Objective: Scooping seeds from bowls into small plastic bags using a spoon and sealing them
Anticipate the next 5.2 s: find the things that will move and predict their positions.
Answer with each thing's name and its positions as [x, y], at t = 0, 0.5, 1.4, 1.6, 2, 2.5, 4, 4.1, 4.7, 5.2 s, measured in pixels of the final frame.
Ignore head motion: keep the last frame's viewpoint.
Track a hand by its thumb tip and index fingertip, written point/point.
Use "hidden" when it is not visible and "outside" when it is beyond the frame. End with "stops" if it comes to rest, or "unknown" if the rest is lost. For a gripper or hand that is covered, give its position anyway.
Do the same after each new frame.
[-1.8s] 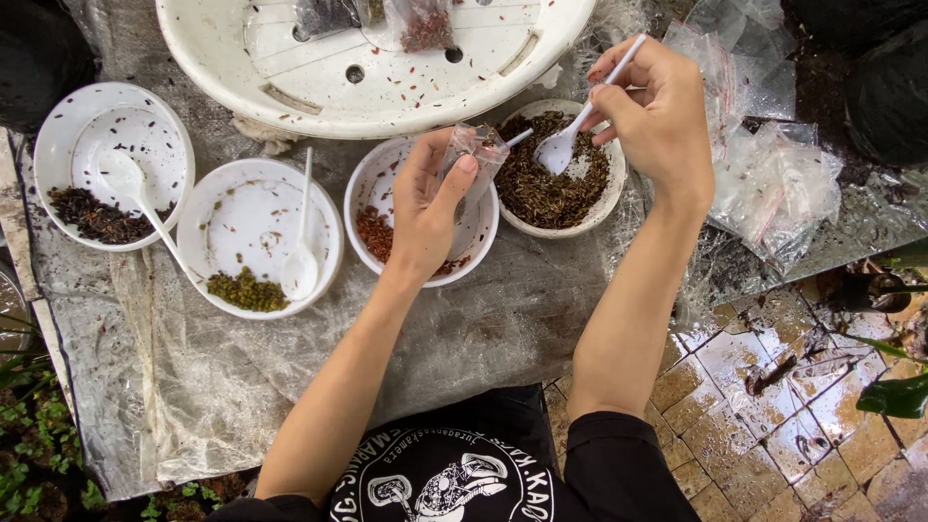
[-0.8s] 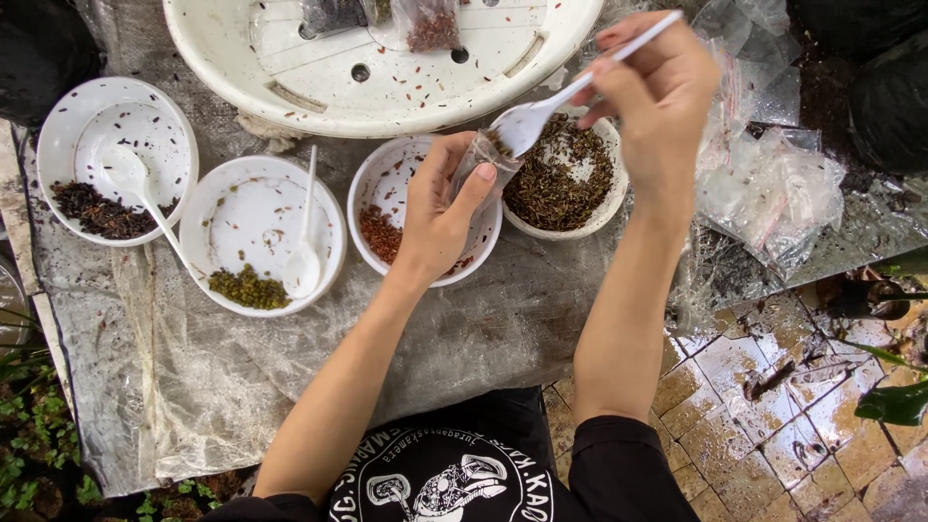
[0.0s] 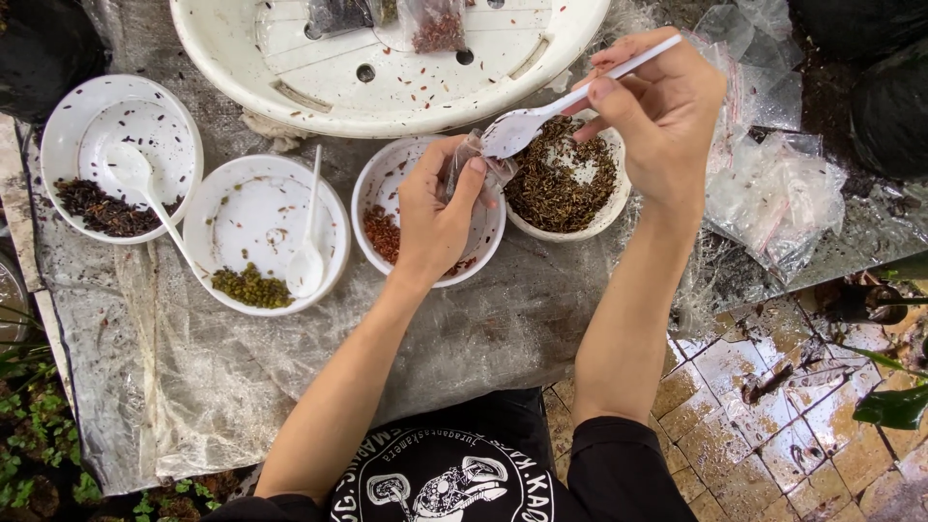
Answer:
white plastic spoon: [566, 103] [541, 127] [666, 93] [645, 100] [609, 122] [625, 116] [542, 116] [558, 107] [622, 96] [604, 106]
left hand: [479, 160]/[486, 151] [492, 166]/[492, 149] [482, 165]/[488, 150] [479, 165]/[492, 148] [476, 165]/[487, 149] [474, 160]/[484, 152] [470, 156]/[472, 165] [471, 157]/[474, 162] [481, 163]/[490, 152] [474, 166]/[487, 142]
right hand: [593, 78]/[599, 65] [555, 108]/[560, 93] [686, 66]/[683, 54] [661, 76]/[653, 61] [626, 97]/[618, 80] [651, 91]/[642, 75] [559, 99]/[574, 90] [578, 92]/[592, 83] [635, 82]/[640, 70] [613, 93]/[621, 79]

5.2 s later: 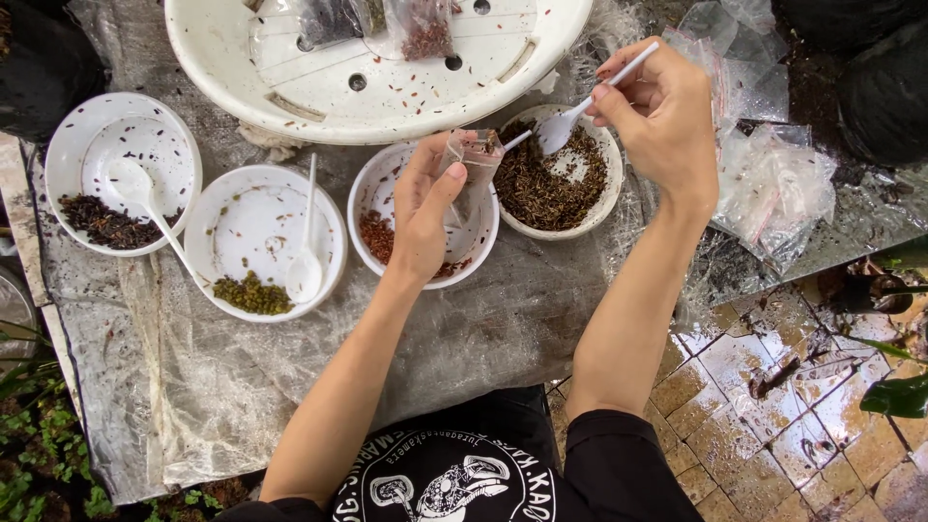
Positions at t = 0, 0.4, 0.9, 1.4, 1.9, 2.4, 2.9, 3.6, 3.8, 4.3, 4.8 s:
white plastic spoon: [587, 103] [588, 116] [629, 89] [521, 141] [533, 129] [557, 107] [537, 144] [574, 93] [634, 72] [606, 90] [607, 91]
small clear zip bag: [471, 174] [465, 177] [473, 180] [478, 188] [487, 183] [463, 174] [474, 197] [476, 186] [469, 182] [479, 185] [485, 190]
left hand: [460, 166]/[473, 143] [452, 162]/[474, 143] [463, 164]/[483, 150] [472, 169]/[494, 141] [480, 175]/[493, 149] [462, 160]/[470, 152] [458, 167]/[493, 145] [463, 166]/[494, 139] [458, 158]/[490, 145] [471, 169]/[495, 158] [480, 176]/[501, 160]
right hand: [595, 90]/[602, 76] [598, 101]/[599, 85] [648, 67]/[654, 49] [521, 136]/[520, 123] [539, 118]/[549, 102] [572, 92]/[583, 85] [545, 130]/[554, 115] [595, 73]/[603, 59] [665, 57]/[664, 36] [614, 74]/[621, 60] [604, 84]/[585, 59]

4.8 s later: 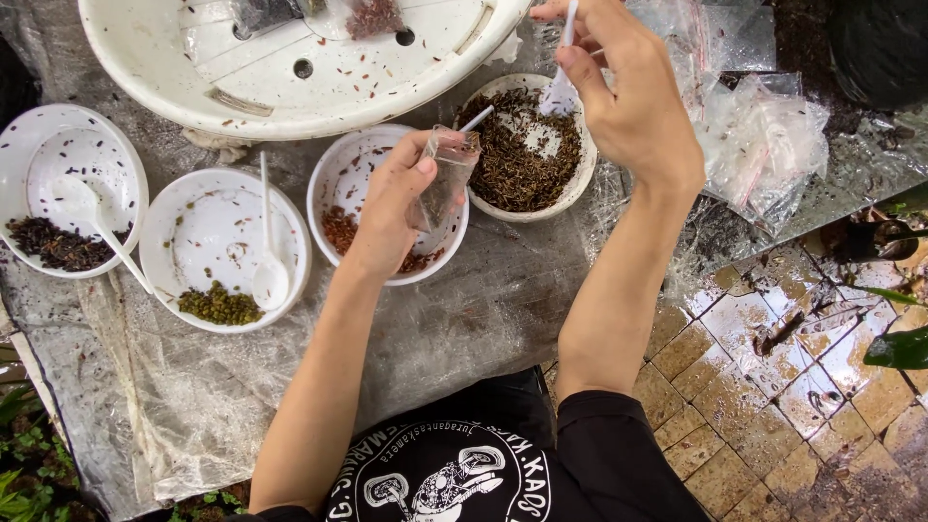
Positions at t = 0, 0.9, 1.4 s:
white plastic spoon: [566, 55] [579, 97] [597, 71]
right hand: [562, 47]/[537, 20] [586, 71]/[575, 49] [622, 31]/[617, 29]

